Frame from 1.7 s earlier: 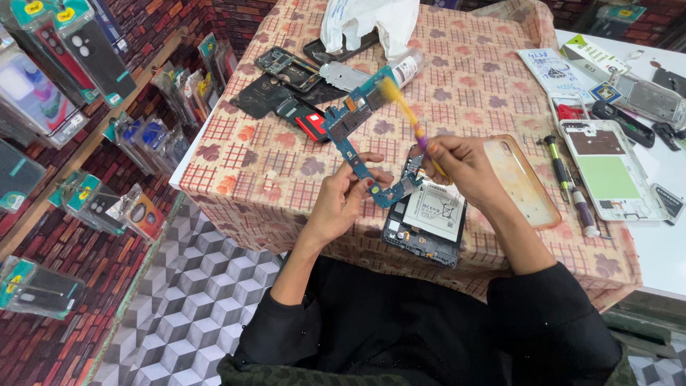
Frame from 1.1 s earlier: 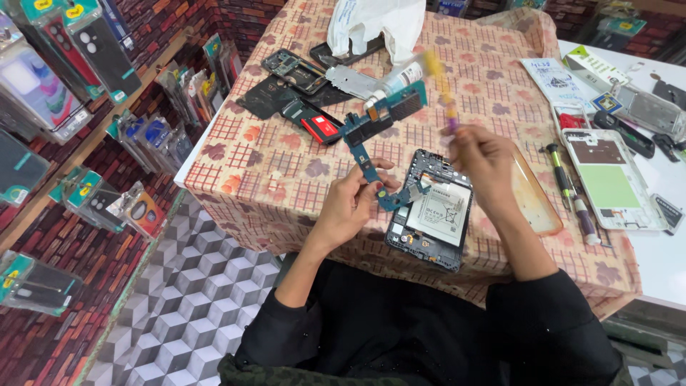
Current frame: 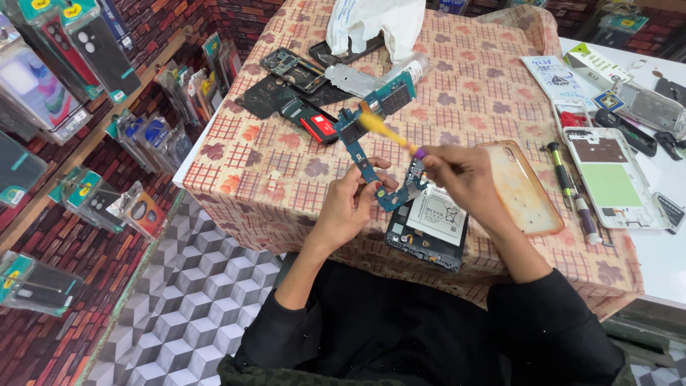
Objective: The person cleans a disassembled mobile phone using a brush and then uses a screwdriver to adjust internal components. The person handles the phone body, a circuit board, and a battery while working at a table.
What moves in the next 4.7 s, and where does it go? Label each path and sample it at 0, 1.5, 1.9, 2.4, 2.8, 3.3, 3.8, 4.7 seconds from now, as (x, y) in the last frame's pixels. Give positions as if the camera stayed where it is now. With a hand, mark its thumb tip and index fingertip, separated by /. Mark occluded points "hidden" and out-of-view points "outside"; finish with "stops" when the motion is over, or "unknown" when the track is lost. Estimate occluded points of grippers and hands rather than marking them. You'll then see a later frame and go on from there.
blue U-shaped circuit board: (360, 160) (341, 155) (357, 170) (374, 188) (405, 200) (415, 206) (387, 193) (329, 161)
yellow and purple toothbrush: (417, 152) (464, 118) (448, 144) (447, 143) (477, 119) (501, 115) (485, 119) (440, 149)
left hand: (376, 182)/(386, 166) (365, 175)/(372, 165) (339, 168)/(375, 163) (368, 196)/(396, 153) (392, 210)/(426, 177) (382, 201)/(437, 190) (397, 189)/(411, 170) (341, 156)/(351, 160)
right hand: (428, 158)/(420, 153) (470, 133)/(459, 132) (457, 150)/(449, 150) (459, 151)/(447, 139) (497, 133)/(462, 140) (480, 143)/(475, 150) (470, 141)/(463, 138) (452, 162)/(445, 146)

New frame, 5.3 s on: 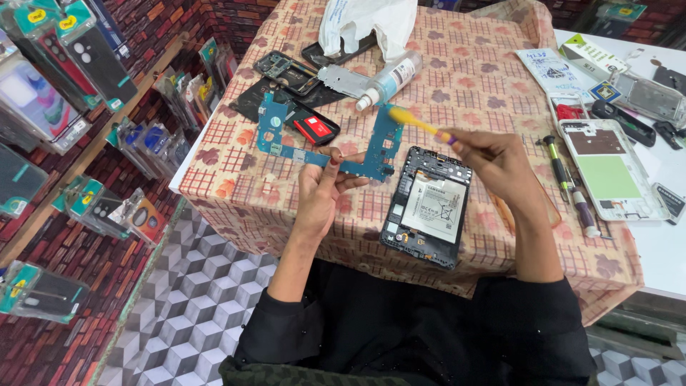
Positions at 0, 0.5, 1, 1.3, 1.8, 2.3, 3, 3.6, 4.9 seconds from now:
blue U-shaped circuit board: (319, 159) (320, 158) (325, 158) (333, 151) (360, 166) (361, 166) (362, 164) (358, 160) (319, 141)
yellow and purple toothbrush: (447, 137) (435, 166) (430, 172) (457, 139) (435, 143) (427, 151) (444, 130) (446, 130) (454, 237)
left hand: (334, 157)/(346, 158) (335, 155)/(343, 158) (341, 156)/(347, 159) (344, 159)/(353, 143) (363, 174)/(375, 154) (365, 174)/(377, 155) (364, 175)/(375, 155) (360, 170)/(372, 150) (321, 149)/(327, 128)
right hand: (459, 148)/(450, 133) (448, 175)/(437, 160) (447, 182)/(431, 171) (461, 150)/(452, 132) (447, 151)/(441, 139) (449, 159)/(436, 155) (454, 139)/(453, 125) (454, 138)/(455, 122) (472, 255)/(466, 236)

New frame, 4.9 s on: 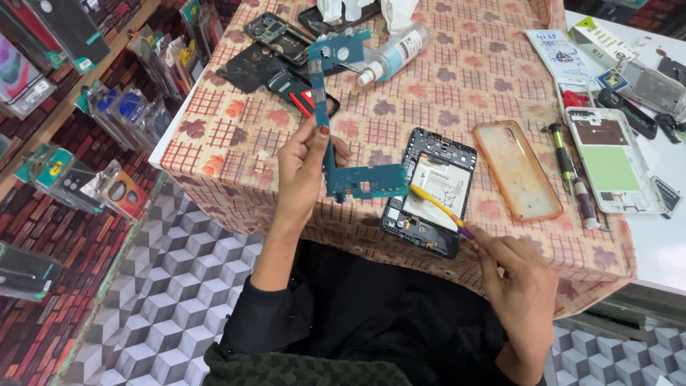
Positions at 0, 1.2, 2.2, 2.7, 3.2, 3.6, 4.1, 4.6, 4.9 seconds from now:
blue U-shaped circuit board: (323, 120) (313, 136) stops
yellow and purple toothbrush: (462, 228) (487, 269) (467, 259) (456, 241) (471, 199) (475, 192) (479, 175) (494, 183) (526, 192)
black phone body with white battery: (430, 193) (440, 192) (434, 196) (433, 199) (433, 200) (431, 212) stops
left hand: (325, 130)/(332, 106) (406, 249)/(409, 214) (389, 230)/(395, 250) (378, 227)/(399, 251) (399, 240)/(408, 239) (392, 251)/(401, 248) stops
right hand: (480, 247)/(474, 228) (519, 294)/(505, 274) (506, 288)/(488, 265) (499, 266)/(471, 244) (502, 224)/(485, 207) (500, 213)/(484, 197) (499, 192)/(486, 177) (517, 204)/(502, 184) (549, 215)/(539, 199)

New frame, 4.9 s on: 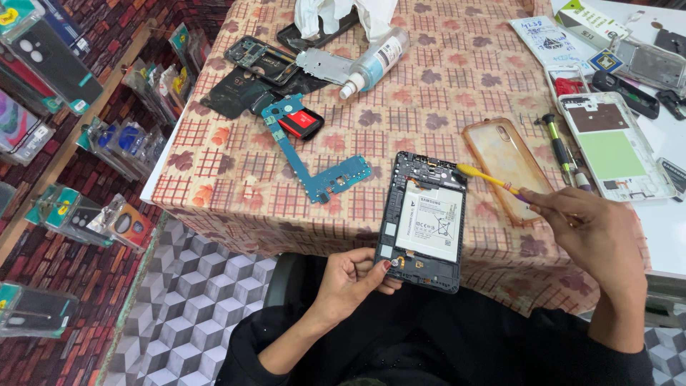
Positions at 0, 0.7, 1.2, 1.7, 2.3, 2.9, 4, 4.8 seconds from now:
yellow and purple toothbrush: (517, 192) (494, 212) (488, 217) (428, 199) (426, 190) (453, 181) (460, 276) (491, 301)
right hand: (543, 213)/(530, 197) (505, 250)/(500, 224) (498, 252)/(492, 226) (444, 235)/(433, 205) (445, 224)/(432, 195) (470, 207)/(455, 184) (498, 302)/(477, 282) (535, 328)/(514, 311)

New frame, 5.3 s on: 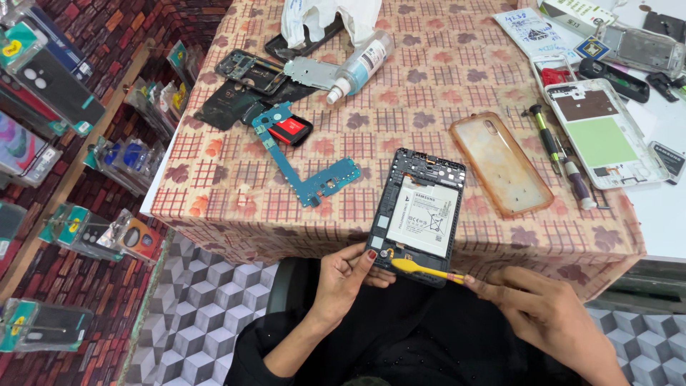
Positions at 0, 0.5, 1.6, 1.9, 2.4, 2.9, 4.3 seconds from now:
yellow and purple toothbrush: (462, 279) (481, 290) (492, 275) (478, 274) (465, 260) (443, 258) hidden
right hand: (504, 308)/(478, 285) (525, 319)/(496, 295) (530, 307)/(500, 282) (519, 303)/(496, 285) (516, 296)/(494, 275) (481, 287)/(457, 268) unknown

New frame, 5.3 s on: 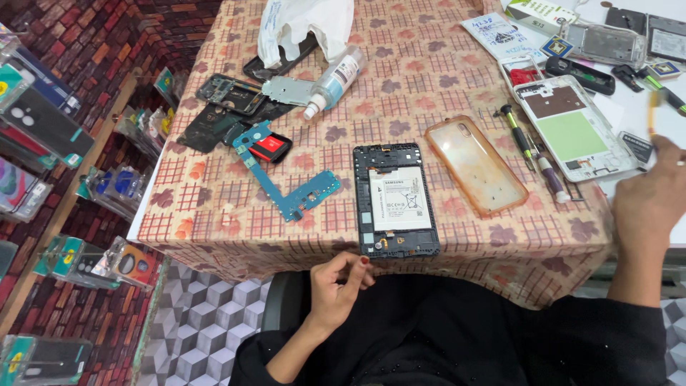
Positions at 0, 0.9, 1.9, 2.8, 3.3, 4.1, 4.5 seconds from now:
blue U-shaped circuit board: (264, 178) (264, 178) (264, 189) (365, 233) (339, 201) (331, 199) (349, 205)
yellow and purple toothbrush: (652, 142) (665, 150) (657, 167) (651, 169) stops
left hand: (365, 260)/(368, 268) (352, 225)/(351, 191) (309, 263)/(304, 231) (353, 226)/(348, 178) (346, 203)/(324, 156) (342, 205)/(318, 162) (358, 218)/(337, 168)
right hand: (643, 179)/(656, 144) (637, 175)/(643, 153) (635, 174)/(643, 172) (381, 285)/(393, 247) (376, 271)/(344, 243) (380, 170)/(378, 164) (390, 172)/(391, 161)

